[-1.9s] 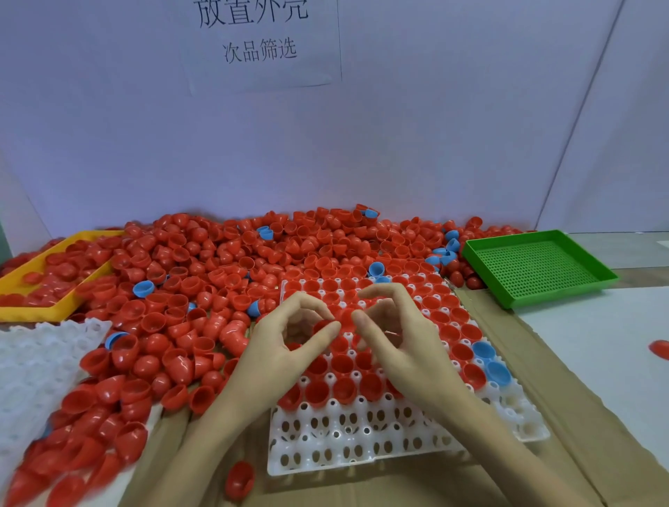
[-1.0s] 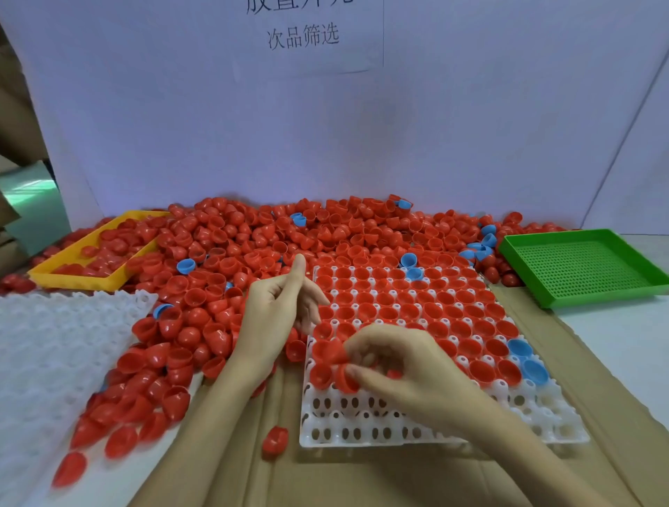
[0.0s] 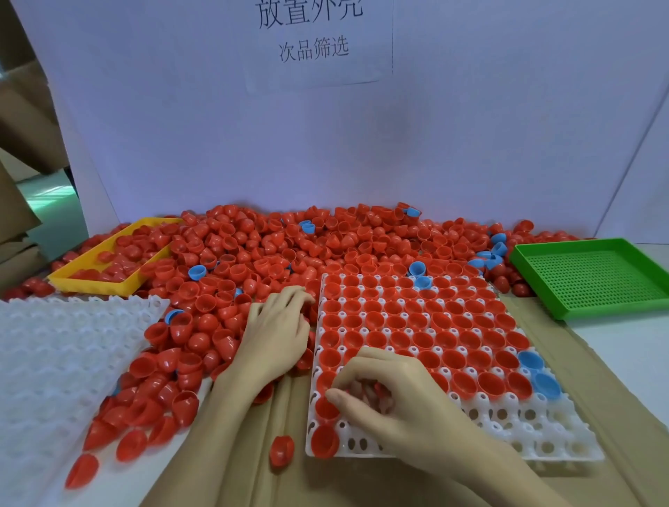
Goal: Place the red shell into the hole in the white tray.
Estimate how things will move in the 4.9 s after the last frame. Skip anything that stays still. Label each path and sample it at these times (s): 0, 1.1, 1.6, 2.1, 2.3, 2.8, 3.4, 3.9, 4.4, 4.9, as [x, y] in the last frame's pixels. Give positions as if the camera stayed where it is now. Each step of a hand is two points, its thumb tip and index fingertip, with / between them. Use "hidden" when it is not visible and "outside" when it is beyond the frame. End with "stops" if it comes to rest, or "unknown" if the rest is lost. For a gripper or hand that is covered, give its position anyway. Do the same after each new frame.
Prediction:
red hinged plastic shell: hidden hidden [302, 292] [376, 315] [373, 314] [371, 318] [375, 337] [360, 426] stops
left hand: [302, 312]/[315, 299] [269, 316]/[293, 292] [317, 296]/[312, 280] [373, 325]/[364, 296] [375, 333]/[357, 301] [383, 341]/[358, 309] [367, 303]/[357, 331] [335, 281]/[342, 329] [341, 289]/[345, 334] [317, 294]/[319, 296]
right hand: [330, 392]/[335, 402] [365, 354]/[357, 365] [365, 351]/[356, 350] [379, 334]/[378, 315] [386, 332]/[384, 304] [388, 327]/[386, 314] [380, 346]/[380, 340] [361, 423]/[355, 403] [350, 426]/[350, 415] [359, 380]/[359, 387]

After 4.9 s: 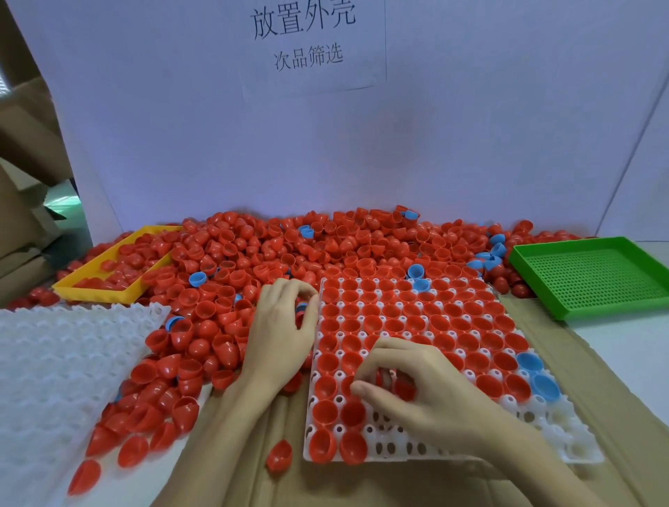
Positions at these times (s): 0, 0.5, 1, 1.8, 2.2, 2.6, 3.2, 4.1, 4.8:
red hinged plastic shell: hidden hidden hidden [379, 307] [384, 320] [380, 315] [372, 352] [385, 429] [385, 429]
left hand: [314, 298]/[316, 301] [296, 261]/[291, 248] [313, 266]/[307, 245] [364, 296]/[379, 292] [367, 319]/[378, 309] [373, 323]/[372, 298] [356, 315]/[372, 296] [328, 290]/[342, 301] [350, 250]/[348, 260]
right hand: [354, 384]/[355, 391] [368, 362]/[369, 378] [371, 358]/[373, 373] [391, 324]/[388, 298] [400, 315]/[387, 309] [390, 327]/[384, 306] [381, 359]/[372, 349] [378, 372]/[385, 385] [389, 344]/[396, 364]

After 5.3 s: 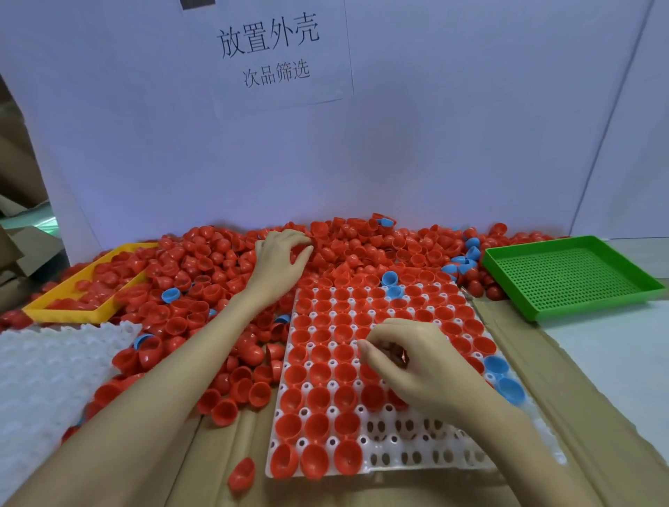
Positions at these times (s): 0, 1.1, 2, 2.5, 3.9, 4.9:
red hinged plastic shell: [300, 252] [336, 327] [322, 331] [302, 320] [355, 319] [354, 347]
left hand: [309, 247]/[312, 244] [346, 341]/[346, 326] [337, 342]/[331, 317] [329, 327]/[324, 311] [350, 337]/[347, 312] [313, 299]/[323, 324]
right hand: [361, 342]/[373, 367] [358, 330]/[362, 273] [365, 331]/[359, 335] [371, 323]/[362, 300] [365, 322]/[361, 323] [360, 353]/[350, 339]

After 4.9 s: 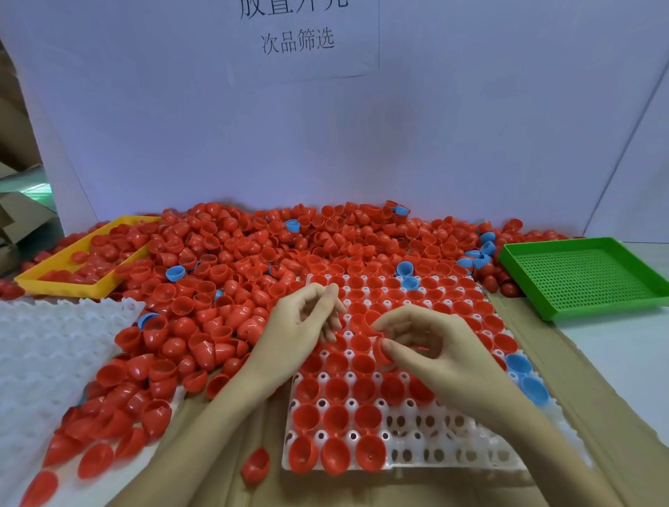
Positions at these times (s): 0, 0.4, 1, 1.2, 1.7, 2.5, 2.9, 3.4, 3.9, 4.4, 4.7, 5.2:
red hinged plastic shell: [377, 339] [393, 396] [400, 437] stops
red hinged plastic shell: hidden hidden hidden hidden hidden hidden [357, 272] [375, 318] [369, 326] [377, 320] [381, 331] [381, 328]
left hand: [335, 286]/[343, 313] [337, 317]/[335, 312] [337, 318]/[335, 314] [336, 317]/[335, 313] [272, 293]/[274, 273] [314, 254]/[304, 285] [362, 287]/[356, 272] [364, 328]/[356, 322] [358, 319]/[368, 305] [364, 312]/[370, 300] [354, 298]/[377, 311] [373, 322]/[377, 307]
right hand: [383, 346]/[375, 331] [392, 393]/[391, 388] [400, 425]/[396, 415] [392, 400]/[395, 402] [394, 354]/[395, 371] [393, 340]/[395, 366] [398, 328]/[390, 312] [388, 337]/[387, 314] [382, 343]/[375, 328] [392, 322]/[397, 301] [375, 351]/[376, 307] [386, 342]/[373, 315]

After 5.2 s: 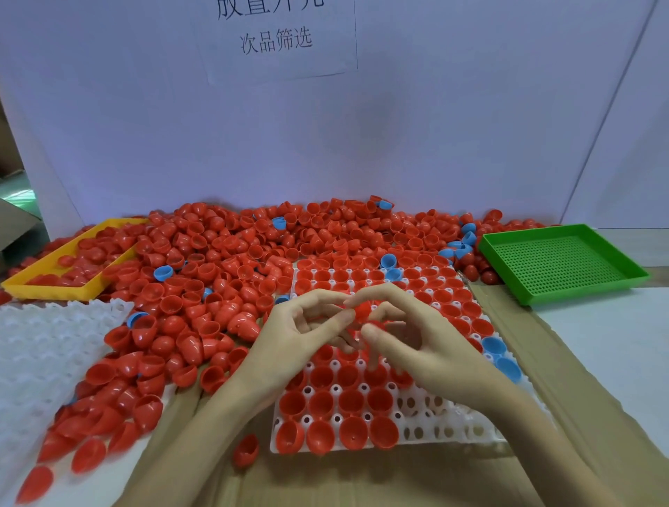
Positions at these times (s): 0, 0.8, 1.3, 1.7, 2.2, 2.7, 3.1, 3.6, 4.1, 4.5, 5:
red hinged plastic shell: [362, 317] [408, 386] [413, 413] stops
red hinged plastic shell: hidden hidden hidden hidden hidden hidden [309, 241] [367, 314] [344, 312] [358, 322] [425, 368]
left hand: [352, 310]/[357, 296] [316, 286]/[333, 309] [315, 294]/[328, 310] [314, 279]/[317, 283] [332, 239]/[332, 241] [299, 241]/[298, 254] [310, 244]/[314, 240] [356, 328]/[357, 316] [340, 315]/[342, 288] [357, 331]/[356, 297] [334, 307]/[342, 304]
right hand: [364, 328]/[353, 304] [409, 385]/[410, 380] [401, 387]/[400, 378] [386, 332]/[392, 345] [401, 301]/[399, 323] [400, 304]/[399, 325] [403, 300]/[399, 320] [371, 326]/[363, 303] [388, 306]/[367, 296] [380, 333]/[360, 327] [429, 365]/[422, 363]

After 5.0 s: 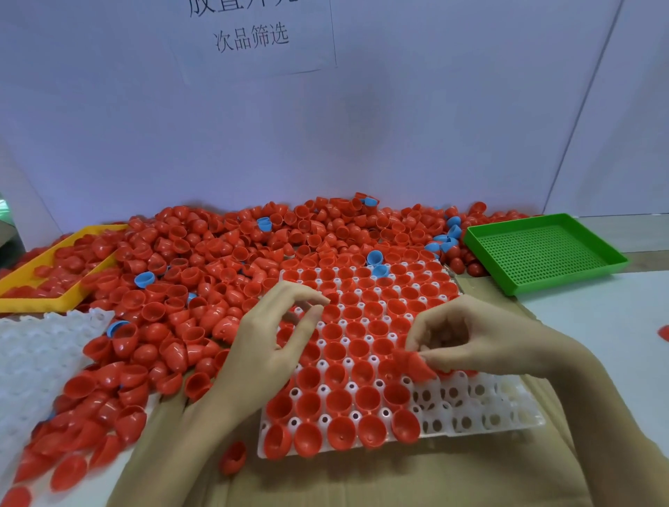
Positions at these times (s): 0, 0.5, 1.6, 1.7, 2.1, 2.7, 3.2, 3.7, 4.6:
red hinged plastic shell: [412, 363] [437, 387] [433, 408] stops
red hinged plastic shell: hidden hidden hidden hidden [320, 236] [362, 316] [360, 320] [376, 321] [462, 404]
left hand: [318, 306]/[326, 303] [316, 311]/[325, 309] [334, 243]/[336, 245] [332, 242]/[336, 249] [330, 237]/[336, 231] [368, 326]/[350, 288] [357, 323]/[355, 282] [351, 316]/[362, 290] [323, 304]/[335, 306]
right hand: [415, 360]/[408, 358] [440, 388]/[420, 374] [396, 339]/[398, 352] [395, 339]/[394, 351] [401, 306]/[396, 317] [380, 323]/[379, 312] [372, 324]/[362, 315] [389, 327]/[384, 324] [447, 363]/[449, 363]

